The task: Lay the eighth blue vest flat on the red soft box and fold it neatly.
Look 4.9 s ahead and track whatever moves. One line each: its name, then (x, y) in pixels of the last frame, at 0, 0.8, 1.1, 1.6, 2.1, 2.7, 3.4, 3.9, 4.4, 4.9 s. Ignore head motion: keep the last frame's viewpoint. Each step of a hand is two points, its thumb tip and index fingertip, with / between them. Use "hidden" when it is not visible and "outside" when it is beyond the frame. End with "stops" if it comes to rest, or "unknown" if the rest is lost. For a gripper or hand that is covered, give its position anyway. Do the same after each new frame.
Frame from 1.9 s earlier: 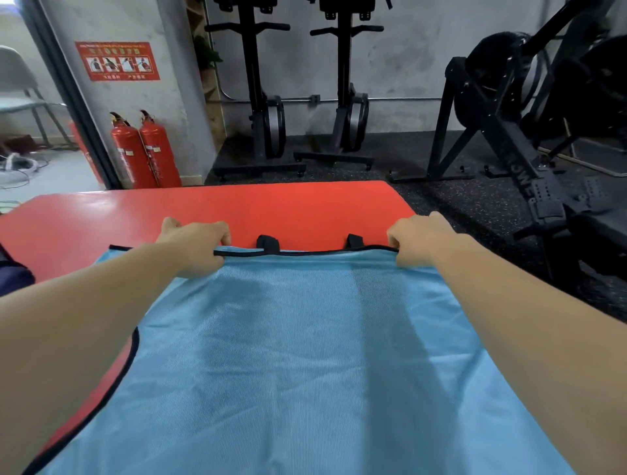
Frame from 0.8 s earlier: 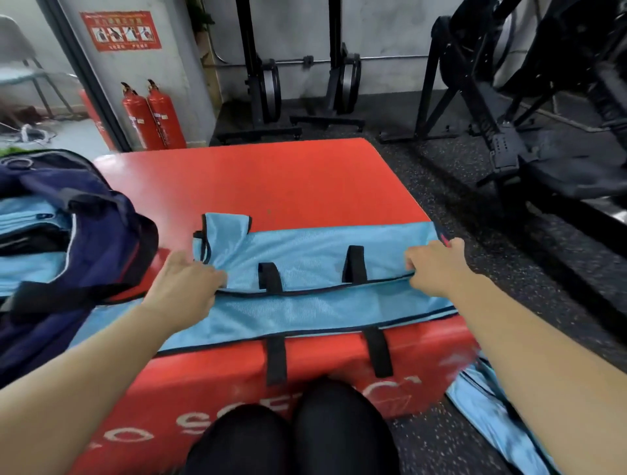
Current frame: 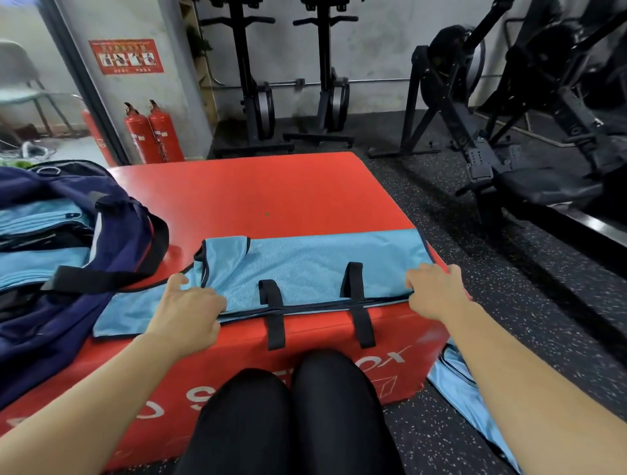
light blue vest with black trim: (304, 276) (301, 270) (301, 270) (300, 265) (308, 262) (302, 262) (297, 276) stops
left hand: (208, 314)/(213, 315) (253, 255)/(272, 300) (275, 276)/(275, 285) (325, 297)/(304, 265) (323, 304)/(303, 264) (332, 302)/(305, 264) (400, 315)/(396, 289) (406, 310)/(395, 297) (396, 284)/(388, 294) (391, 288)/(401, 297)
right hand: (418, 291)/(407, 283) (354, 285)/(370, 304) (338, 292)/(338, 287) (366, 298)/(366, 293) (316, 302)/(329, 278) (414, 306)/(402, 290) (454, 299)/(447, 297) (439, 292)/(438, 282) (442, 300)/(432, 291) (433, 314)/(405, 302)

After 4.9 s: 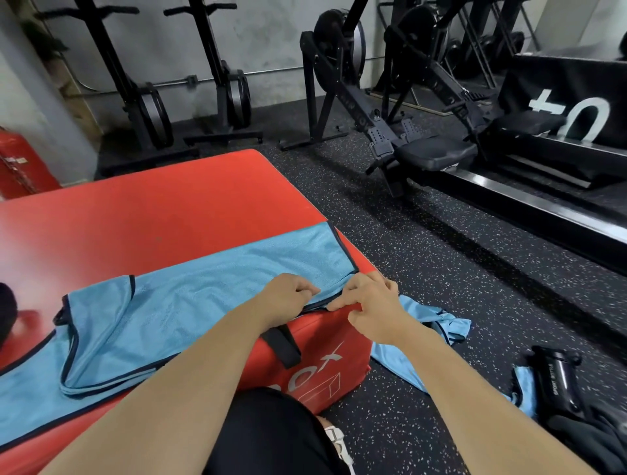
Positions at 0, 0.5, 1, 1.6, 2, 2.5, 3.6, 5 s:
light blue vest with black trim: (196, 304) (194, 305) (212, 293) (234, 294) (196, 313) (176, 321) (190, 316) (243, 296)
left hand: (307, 292)/(320, 298) (295, 307)/(312, 310) (246, 319)/(223, 278) (226, 305)/(205, 279) (112, 293)/(79, 301) outside outside (200, 353)/(166, 290)
right hand: (352, 308)/(323, 303) (334, 296)/(332, 306) (255, 288)/(276, 254) (265, 291)/(280, 254) (229, 293)/(242, 255) (40, 391)/(69, 337) (89, 389)/(127, 333) (245, 263)/(247, 260)

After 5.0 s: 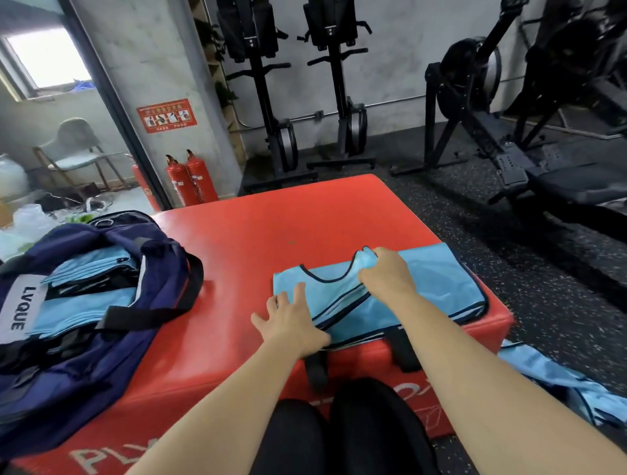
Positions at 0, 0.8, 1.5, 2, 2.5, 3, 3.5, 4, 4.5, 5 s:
light blue vest with black trim: (362, 299) (387, 291) (392, 293) (385, 304) (404, 305) (397, 299) (394, 285) (364, 275) (355, 282) (351, 285)
left hand: (323, 338)/(302, 282) (364, 356)/(356, 293) (387, 326)/(366, 281) (419, 270)/(407, 248) (441, 259)/(439, 254) (437, 254)/(439, 247) (418, 223)/(422, 220) (325, 260)/(336, 261) (305, 280)/(317, 281) (321, 266)/(339, 265)
right hand: (367, 270)/(370, 268) (464, 284)/(468, 278) (424, 293)/(436, 270) (430, 293)/(440, 268) (427, 296)/(441, 268) (432, 288)/(443, 266) (464, 260)/(477, 260) (372, 322)/(377, 306) (365, 321)/(371, 316) (361, 293)/(369, 293)

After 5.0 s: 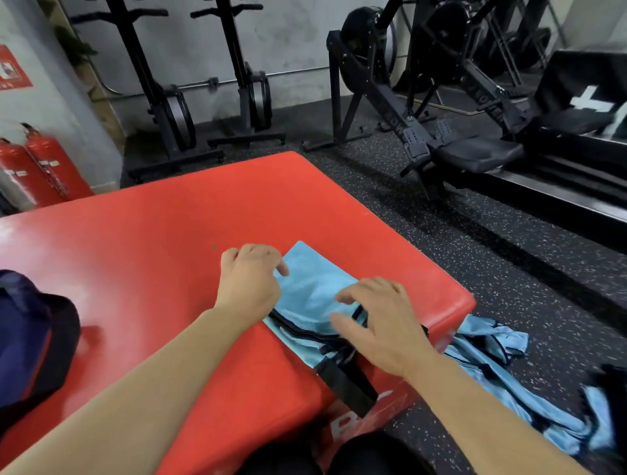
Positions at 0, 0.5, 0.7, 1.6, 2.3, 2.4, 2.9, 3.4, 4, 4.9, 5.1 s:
light blue vest with black trim: (312, 299) (331, 307) (333, 298) (306, 272) (292, 264) (292, 262) (309, 295) (308, 310) (305, 300) (241, 350) (131, 424)
left hand: (266, 279)/(287, 272) (351, 327)/(331, 267) (351, 317)/(326, 260) (270, 252)/(254, 259) (261, 235)/(247, 234) (264, 239)/(248, 236) (258, 320)/(269, 310) (291, 267)/(278, 246) (282, 298)/(262, 274) (212, 343)/(183, 368) (109, 389)/(85, 416)
right hand: (333, 314)/(336, 306) (384, 327)/(378, 325) (370, 314)/(380, 324) (274, 295)/(297, 265) (306, 239)/(309, 224) (311, 234)/(312, 222) (360, 295)/(345, 279) (302, 279)/(302, 264) (313, 305)/(306, 272) (280, 329)/(298, 324) (198, 369)/(229, 332)

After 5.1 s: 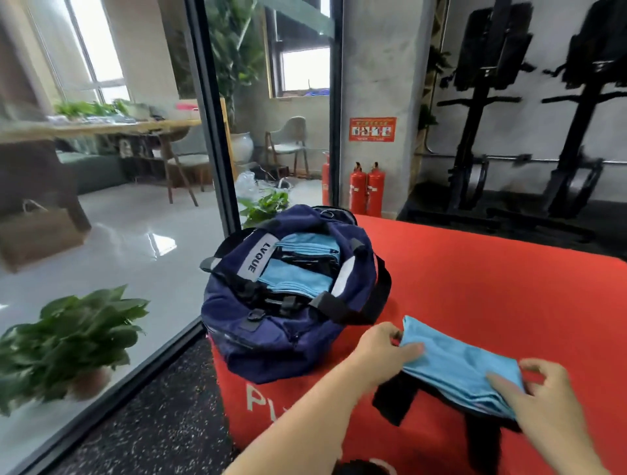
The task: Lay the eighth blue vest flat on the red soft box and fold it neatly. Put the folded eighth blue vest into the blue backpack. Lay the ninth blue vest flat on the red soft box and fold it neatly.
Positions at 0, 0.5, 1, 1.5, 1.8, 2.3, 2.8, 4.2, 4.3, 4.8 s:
light blue vest with black trim: (458, 372) (278, 246) (280, 262) (283, 267) (289, 269) (293, 272) (293, 272) hidden hidden hidden
left hand: (423, 345)/(406, 348) (273, 245)/(270, 254) (269, 250)/(269, 243) (286, 267)/(285, 250) (287, 269)/(277, 256) (302, 256)/(295, 235) (457, 310)/(458, 276) outside outside outside
right hand: (477, 380)/(510, 374) (316, 250)/(328, 245) (313, 264)/(322, 263) (285, 292)/(301, 285) (285, 288)/(303, 267) (301, 279)/(323, 256) (460, 324)/(484, 281) outside outside outside

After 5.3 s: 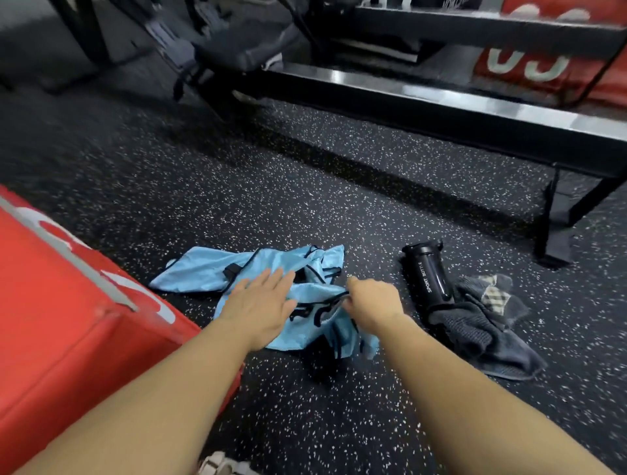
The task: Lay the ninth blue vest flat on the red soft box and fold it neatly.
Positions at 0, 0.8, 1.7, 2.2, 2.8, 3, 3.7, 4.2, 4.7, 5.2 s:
light blue vest with black trim: (309, 318) (226, 462) outside (71, 464) (61, 430) outside outside hidden outside outside
left hand: (293, 296)/(292, 264) (180, 290)/(150, 160) unknown
right hand: (348, 291)/(352, 287) (138, 299)/(148, 277) (41, 183)/(203, 64) outside/(148, 412) (241, 237)/(252, 203) (136, 132)/(158, 104) unknown

